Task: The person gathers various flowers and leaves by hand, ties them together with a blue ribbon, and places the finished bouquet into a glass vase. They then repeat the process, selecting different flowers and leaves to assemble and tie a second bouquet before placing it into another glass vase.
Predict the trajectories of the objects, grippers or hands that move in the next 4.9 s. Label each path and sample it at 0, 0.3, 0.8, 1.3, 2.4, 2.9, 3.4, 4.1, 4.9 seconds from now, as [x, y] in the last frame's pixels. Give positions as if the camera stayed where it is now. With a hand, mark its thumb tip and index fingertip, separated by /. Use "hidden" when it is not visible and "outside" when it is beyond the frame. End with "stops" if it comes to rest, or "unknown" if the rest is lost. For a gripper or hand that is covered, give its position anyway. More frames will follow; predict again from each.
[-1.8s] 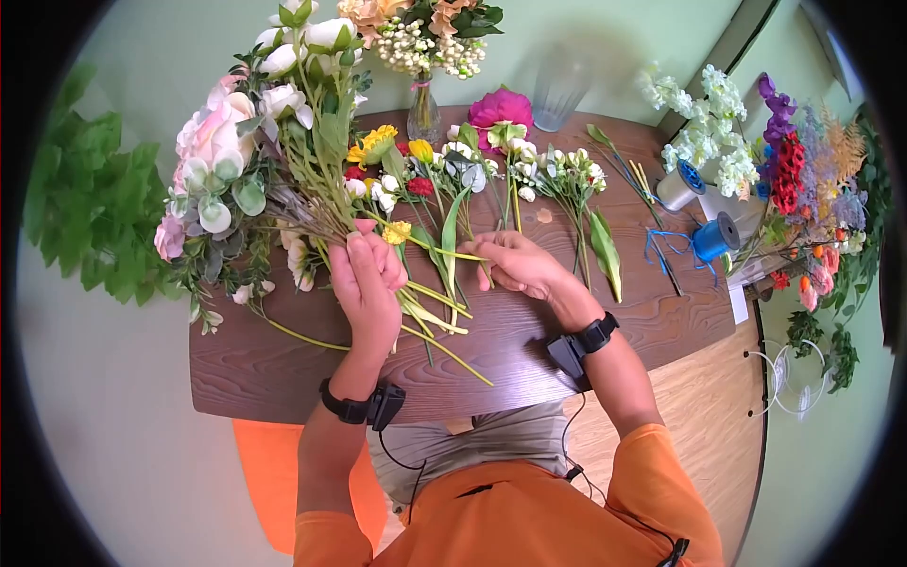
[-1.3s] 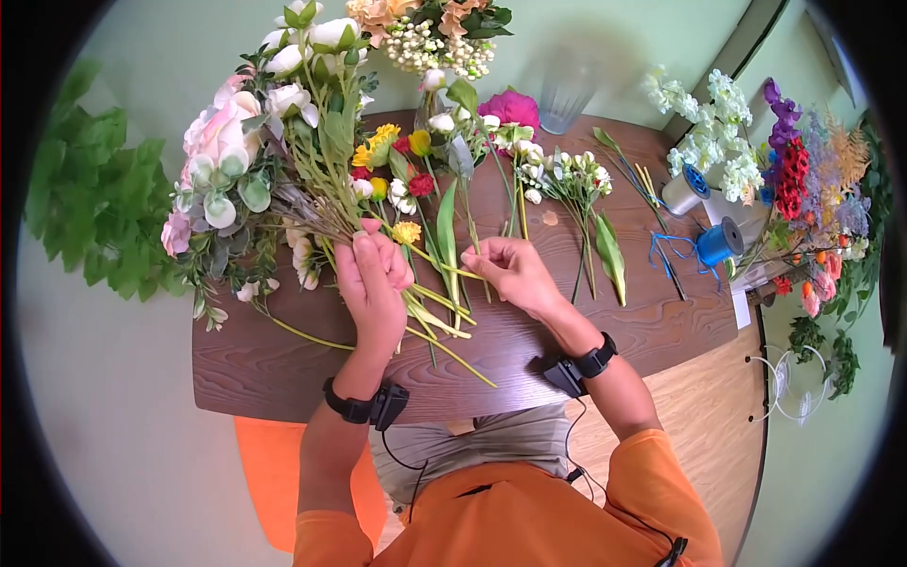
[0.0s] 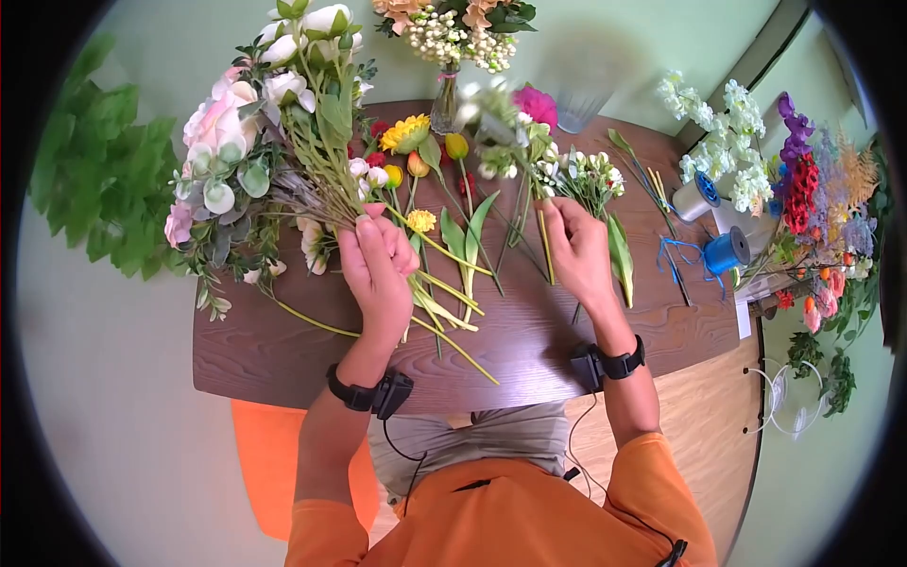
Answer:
pink and white bouquet with greenery: [272, 142] [268, 145] [262, 142] [285, 133] [290, 128] [293, 126] [296, 128] [356, 133] [386, 140]
large magenta peony: [533, 108] [533, 108] [533, 108] [533, 108] [533, 108] [533, 108] [516, 108] [576, 50] [514, 93]
white bud sprig with gray leaves: [503, 135] [563, 90] [524, 126] [475, 192] stops
short white flower stem: [544, 158] [544, 158] [544, 158] [544, 158] [569, 118] [586, 152] stops
left hand: [366, 223]/[383, 207] [363, 223]/[379, 205] [357, 222]/[373, 205] [374, 222]/[387, 207] [377, 225]/[393, 208] [382, 224]/[397, 209] [383, 224]/[396, 211] [415, 225]/[428, 224] [424, 226]/[425, 234]
right hand: [549, 208]/[545, 210] [576, 206]/[566, 204] [542, 239]/[547, 212] [527, 248]/[534, 233] [587, 188]/[584, 192] [556, 208]/[567, 201] [542, 184]/[550, 186] [505, 232]/[509, 217] [441, 212]/[444, 225]

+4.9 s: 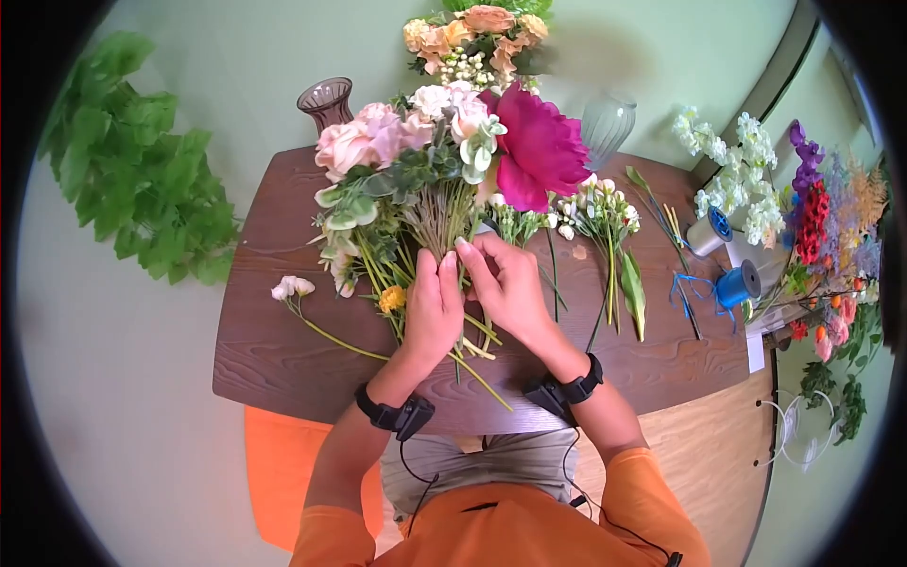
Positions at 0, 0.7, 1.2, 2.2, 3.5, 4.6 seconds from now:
pink and white bouquet with greenery: [418, 177] [445, 159] [585, 255] [488, 273] [178, 454] [187, 446]
large magenta peony: [536, 145] [635, 168] [717, 349] [621, 383] [191, 382] [220, 377]
golden yellow flower stem: [393, 299] [393, 299] [393, 299] hidden [373, 314] [342, 362]
curved pale pink flower stem: [292, 288] [292, 288] [292, 288] [292, 288] [353, 212] [436, 185]
left hand: [450, 260]/[451, 267] [483, 282]/[489, 282] [561, 369]/[554, 380] [522, 379]/[519, 394] [264, 425]/[283, 440] [282, 424]/[296, 446]
right hand: [467, 248]/[469, 260] [498, 251]/[475, 254] [562, 301]/[554, 344] [534, 380]/[501, 354] [398, 312]/[420, 295] [512, 262]/[524, 257]

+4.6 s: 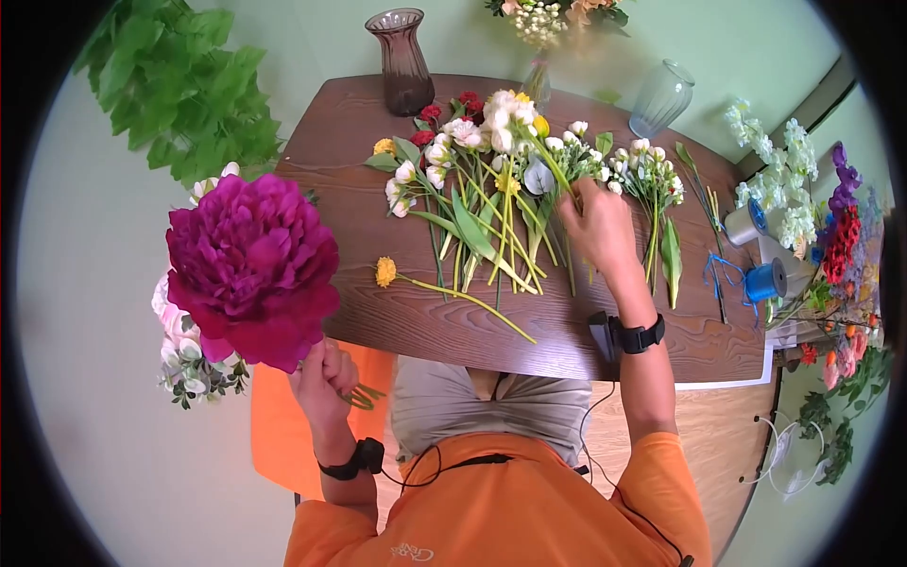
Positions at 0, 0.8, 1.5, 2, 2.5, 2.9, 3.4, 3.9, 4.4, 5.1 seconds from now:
pink and white bouquet with greenery: [198, 347] [211, 325] [222, 322] [253, 134] [336, 87] [344, 97] [322, 101] [331, 103] [353, 95] [378, 89]
large magenta peony: [252, 269] [281, 256] [281, 251] [386, 55] [441, 26] [452, 41] [412, 35] [432, 39] [455, 42] [481, 49]
golden yellow flower stem: [385, 271] [384, 288] [542, 125] [544, 143] [616, 175] [615, 187] stops
bunch of white ranunculus stems: hidden hidden hidden hidden [479, 127] [479, 127] [472, 132] [475, 111] [462, 114] [610, 73]
white ranunculus stem: [503, 120] [582, 139] stops
left hand: [308, 331]/[320, 357] [324, 327]/[333, 354] [325, 324]/[335, 352] [385, 173]/[393, 201] [424, 122]/[434, 147] [431, 133]/[440, 158] [412, 127]/[424, 148] [420, 129]/[433, 153] [431, 134]/[440, 157] [445, 142]/[452, 165]
right hand: [568, 199]/[580, 197] [470, 316]/[464, 305] [561, 203]/[571, 197] [557, 196]/[566, 185] [620, 210]/[626, 204] [516, 202]/[526, 200] [519, 195]/[529, 200] [506, 172]/[519, 172] [504, 183]/[511, 174] [576, 145]/[565, 142]

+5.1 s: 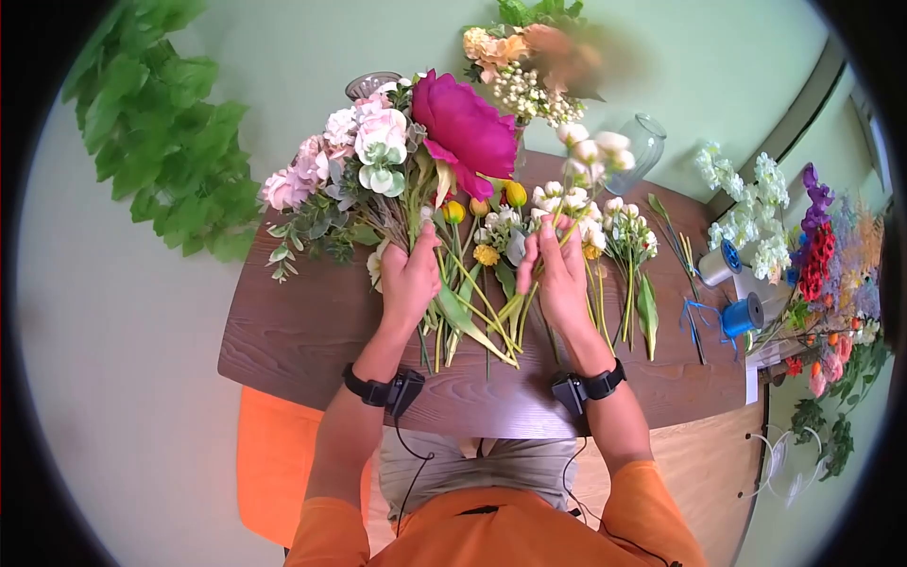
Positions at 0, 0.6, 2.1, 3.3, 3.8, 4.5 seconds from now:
pink and white bouquet with greenery: [361, 170] [363, 179] [335, 276] [353, 282] stops
large magenta peony: [463, 130] [452, 131] [425, 235] [519, 256] stops
bunch of white ranunculus stems: [590, 156] [646, 189] [590, 257] [559, 267] [576, 253] [510, 238]
left hand: [428, 225]/[434, 246] [425, 224]/[433, 244] [388, 308]/[384, 321] [510, 401]/[512, 395] [534, 375]/[540, 374] [476, 363]/[495, 358]
right hand: [554, 224]/[544, 220] [638, 261]/[624, 253] [578, 325]/[557, 325] [525, 352]/[515, 360] [542, 341]/[538, 347] [545, 265]/[551, 281]

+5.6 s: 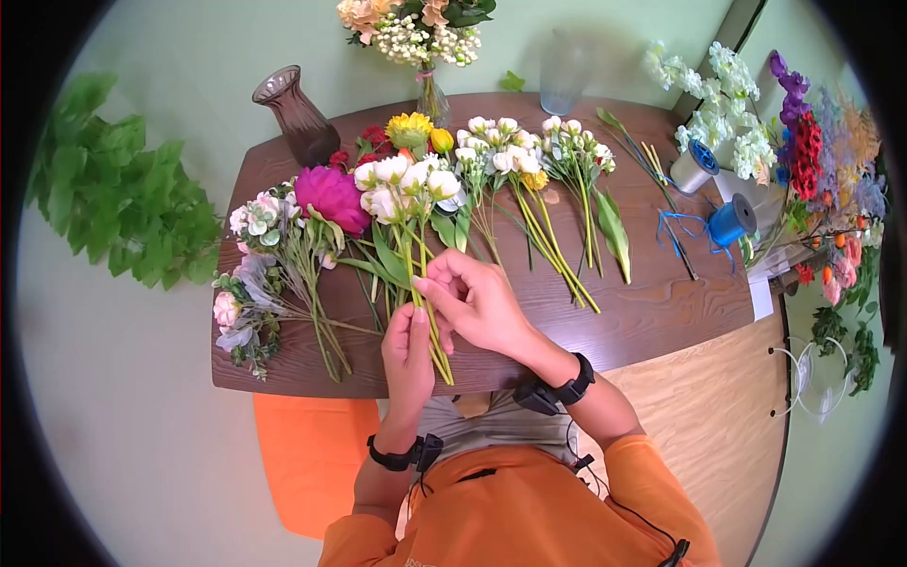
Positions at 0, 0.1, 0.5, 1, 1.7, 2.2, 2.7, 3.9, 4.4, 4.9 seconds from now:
white bud sprig with gray leaves: [462, 184] [462, 184] [462, 184] [471, 132] [591, 125] [615, 107] [576, 159] [568, 154] stops
golden yellow flower stem: [534, 179] [534, 179] [534, 179] [534, 179] [534, 179] [534, 179] [534, 179] [538, 163] [503, 150] [481, 165]
bunch of white ranunculus stems: [404, 189] [405, 185] [353, 193] [351, 195] [365, 196] [359, 197] [368, 197] [368, 197] [407, 178] [425, 179]
left hand: [418, 313]/[436, 310] [418, 314]/[436, 311] [380, 314]/[396, 307] [374, 320]/[390, 311] [382, 322]/[398, 314] [381, 324]/[398, 316] [386, 323]/[402, 316] [384, 326]/[401, 318] [421, 308]/[435, 297] [442, 310]/[455, 306]
right hand: [423, 288]/[435, 291] [422, 285]/[434, 286] [488, 251]/[508, 251] [507, 216]/[514, 225] [616, 200]/[624, 205] [623, 197]/[630, 205] [590, 217]/[606, 219] [540, 208]/[550, 213] [504, 212]/[497, 219] [451, 229]/[460, 236]

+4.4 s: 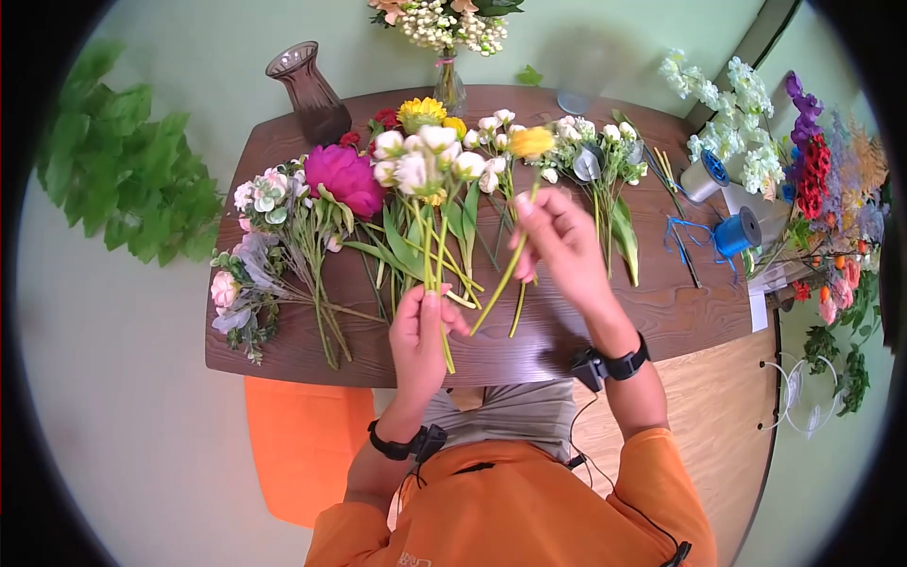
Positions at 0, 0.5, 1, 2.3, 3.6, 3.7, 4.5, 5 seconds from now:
golden yellow flower stem: [530, 142] [505, 155] [557, 158] [615, 165] [424, 152] [422, 153] [454, 133] [447, 129]
bunch of white ranunculus stems: [425, 163] [445, 165] [507, 166] [544, 186] [375, 193] [376, 194] [409, 172] [459, 171]
white ranunculus stem: hidden hidden hidden hidden [498, 165] [498, 165] [536, 119] [535, 162]
left hand: [431, 297]/[446, 287] [452, 301]/[466, 297] [473, 315]/[478, 298] [499, 306]/[501, 294] [405, 299]/[423, 310] [405, 297]/[423, 309] [435, 271]/[453, 285] [474, 270]/[491, 274]
right hand: [526, 205]/[517, 212] [470, 218]/[478, 226] [480, 226]/[456, 267] [533, 234]/[493, 265] [515, 222]/[534, 225] [520, 222]/[535, 225] [549, 169]/[537, 177] [484, 224]/[491, 232]

